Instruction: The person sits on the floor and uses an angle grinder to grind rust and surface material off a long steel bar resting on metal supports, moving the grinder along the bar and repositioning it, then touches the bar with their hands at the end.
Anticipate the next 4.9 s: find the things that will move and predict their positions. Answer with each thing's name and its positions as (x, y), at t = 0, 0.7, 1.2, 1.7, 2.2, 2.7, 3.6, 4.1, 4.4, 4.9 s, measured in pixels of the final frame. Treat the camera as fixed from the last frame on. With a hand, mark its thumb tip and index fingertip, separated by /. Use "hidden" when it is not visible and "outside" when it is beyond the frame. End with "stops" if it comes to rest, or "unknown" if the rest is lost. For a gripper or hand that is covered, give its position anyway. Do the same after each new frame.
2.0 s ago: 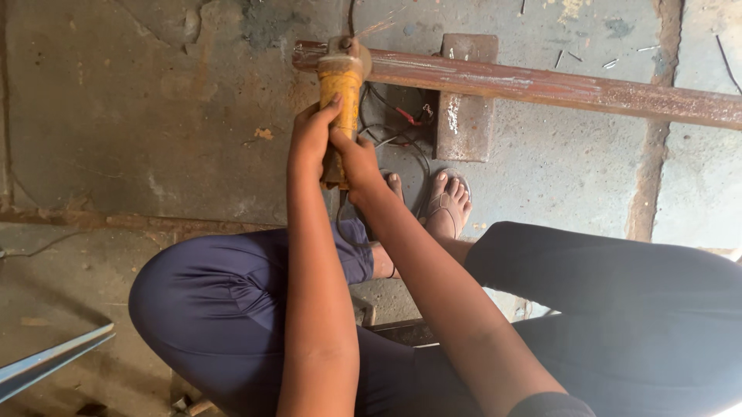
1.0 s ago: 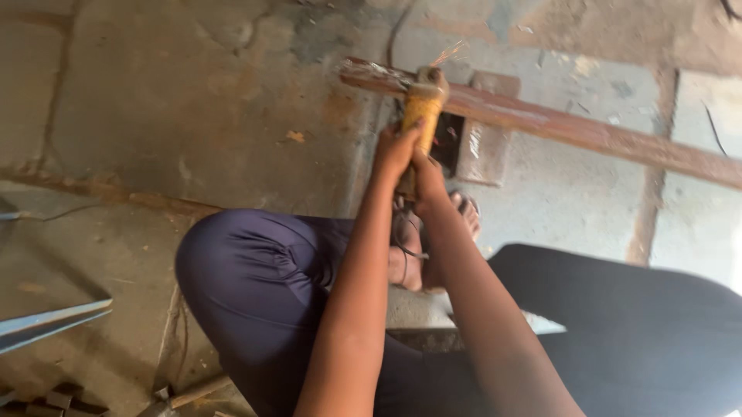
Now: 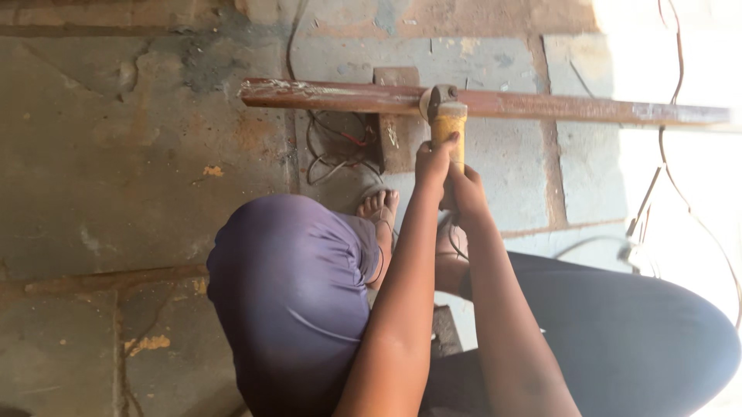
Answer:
yellow angle grinder: (449, 139) (567, 141) (512, 139) (526, 144) (551, 155) (554, 155) (559, 147) (464, 137) (541, 141) (460, 137)
left hand: (459, 127)/(447, 138) (585, 117)/(563, 142) (524, 123)/(514, 137) (537, 135)/(527, 146) (561, 148)/(538, 160) (568, 145)/(540, 156) (577, 131)/(543, 152) (474, 123)/(469, 145) (557, 125)/(530, 146) (468, 122)/(462, 143)
right hand: (452, 162)/(444, 168) (562, 160)/(552, 173) (517, 165)/(510, 168) (536, 164)/(521, 180) (557, 177)/(535, 184) (563, 175)/(536, 183) (552, 174)/(536, 181) (477, 154)/(469, 171) (544, 159)/(522, 172) (468, 155)/(455, 173)

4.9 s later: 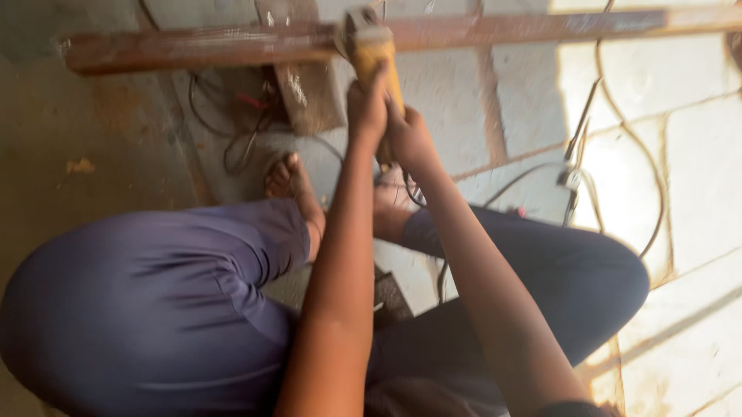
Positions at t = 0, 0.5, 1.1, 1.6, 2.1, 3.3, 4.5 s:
yellow angle grinder: (378, 79) (437, 82) (388, 89) (411, 91) (439, 89) (535, 73) (493, 91)
left hand: (383, 60)/(383, 86) (451, 63)/(444, 95) (396, 76)/(394, 99) (422, 75)/(419, 99) (449, 78)/(445, 98) (553, 61)/(540, 84) (489, 71)/(488, 73)
right hand: (390, 100)/(381, 123) (445, 97)/(430, 116) (400, 115)/(395, 135) (420, 113)/(408, 133) (446, 111)/(439, 132) (549, 90)/(522, 109) (477, 134)/(487, 116)

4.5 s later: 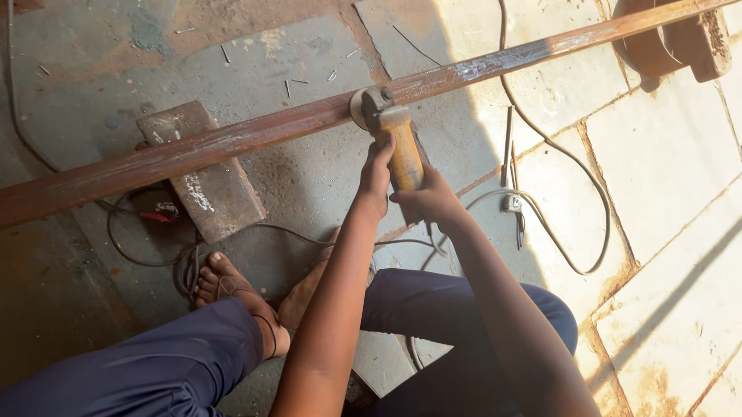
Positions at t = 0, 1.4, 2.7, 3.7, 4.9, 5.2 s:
yellow angle grinder: (400, 151) (491, 112) (493, 125) (389, 158) (407, 145) (334, 157)
left hand: (390, 136)/(395, 131) outside/(203, 350) outside/(334, 416) outside outside outside
right hand: (394, 197)/(403, 174) (473, 142)/(486, 135) (469, 150)/(482, 145) (391, 196)/(410, 171) (397, 179)/(414, 163) (327, 195)/(345, 177)

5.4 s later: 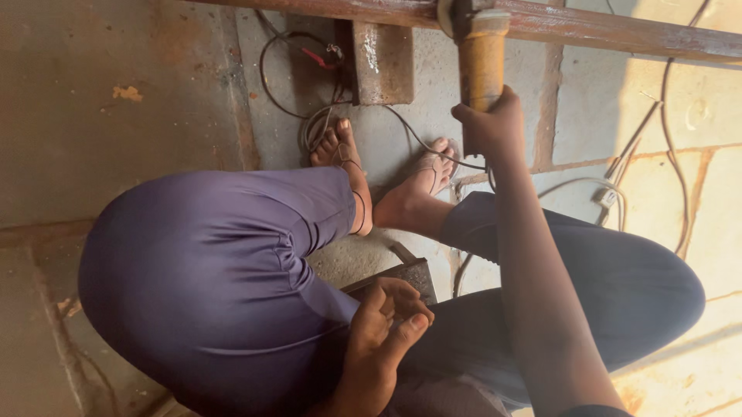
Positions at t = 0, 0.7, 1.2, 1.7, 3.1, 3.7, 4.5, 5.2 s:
yellow angle grinder: (481, 70) (334, 31) (235, 12) (454, 34) (517, 57) (541, 50) (422, 35) (425, 53)
left hand: (424, 324)/(418, 303) (409, 314)/(405, 288) (389, 293)/(382, 267) (414, 307)/(406, 283) (433, 323)/(429, 289) (417, 315)/(417, 287) (451, 250)/(432, 193) (430, 55)/(418, 72)
right hand: (460, 111)/(481, 103) (326, 83)/(359, 59) (252, 82)/(281, 41) (426, 83)/(452, 70) (529, 109)/(484, 88) (540, 130)/(494, 108) (402, 90)/(425, 69) (400, 94)/(430, 98)

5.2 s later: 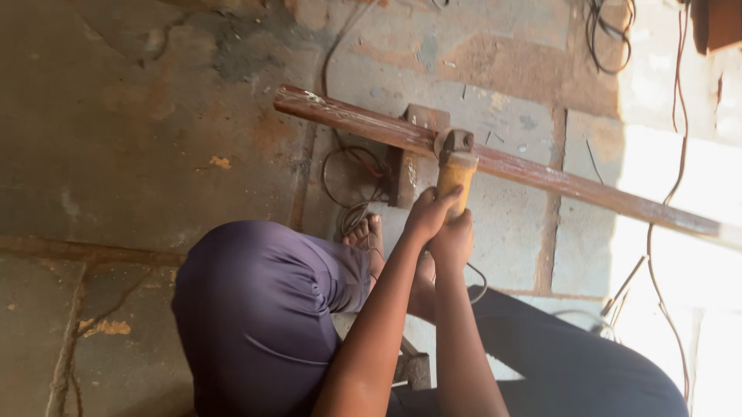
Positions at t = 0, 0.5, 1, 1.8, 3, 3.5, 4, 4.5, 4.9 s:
yellow angle grinder: (454, 185) (482, 195) (529, 213) (503, 202) (482, 197) (517, 214) (463, 203) (486, 204) (504, 213)
left hand: (459, 188)/(446, 197) (486, 202)/(463, 206) (538, 221)/(507, 222) (511, 209)/(494, 216) (500, 191)/(494, 196) (538, 213)/(529, 217) (477, 201)/(472, 204) (504, 200)/(497, 202) (522, 210)/(516, 210)
right hand: (430, 211)/(453, 218) (452, 216)/(473, 226) (496, 230)/(521, 241) (481, 229)/(506, 231) (491, 218)/(474, 213) (519, 232)/(508, 231) (472, 228)/(467, 225) (488, 226)/(479, 226) (510, 228)/(502, 228)

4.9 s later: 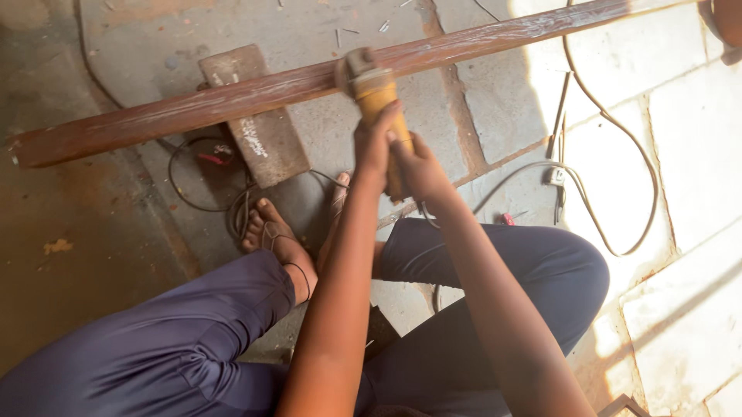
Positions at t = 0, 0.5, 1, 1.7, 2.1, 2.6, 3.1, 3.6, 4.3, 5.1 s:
yellow angle grinder: (381, 116) (492, 96) (472, 97) (473, 85) (415, 115) (461, 96) (354, 118) (400, 101) (341, 112) (294, 126)
left hand: (394, 103)/(396, 102) (509, 85)/(495, 94) (490, 91)/(482, 92) (484, 78)/(483, 79) (428, 106)/(424, 103) (478, 85)/(471, 89) (359, 109)/(371, 114) (391, 90)/(407, 99) (337, 97)/(348, 115) (281, 103)/(307, 111)
right hand: (391, 132)/(392, 131) (497, 111)/(486, 119) (480, 119)/(473, 119) (477, 108)/(476, 103) (426, 139)/(438, 116) (471, 114)/(461, 115) (363, 150)/(383, 132) (394, 124)/(409, 107) (344, 134)/(339, 132) (292, 164)/(293, 162)

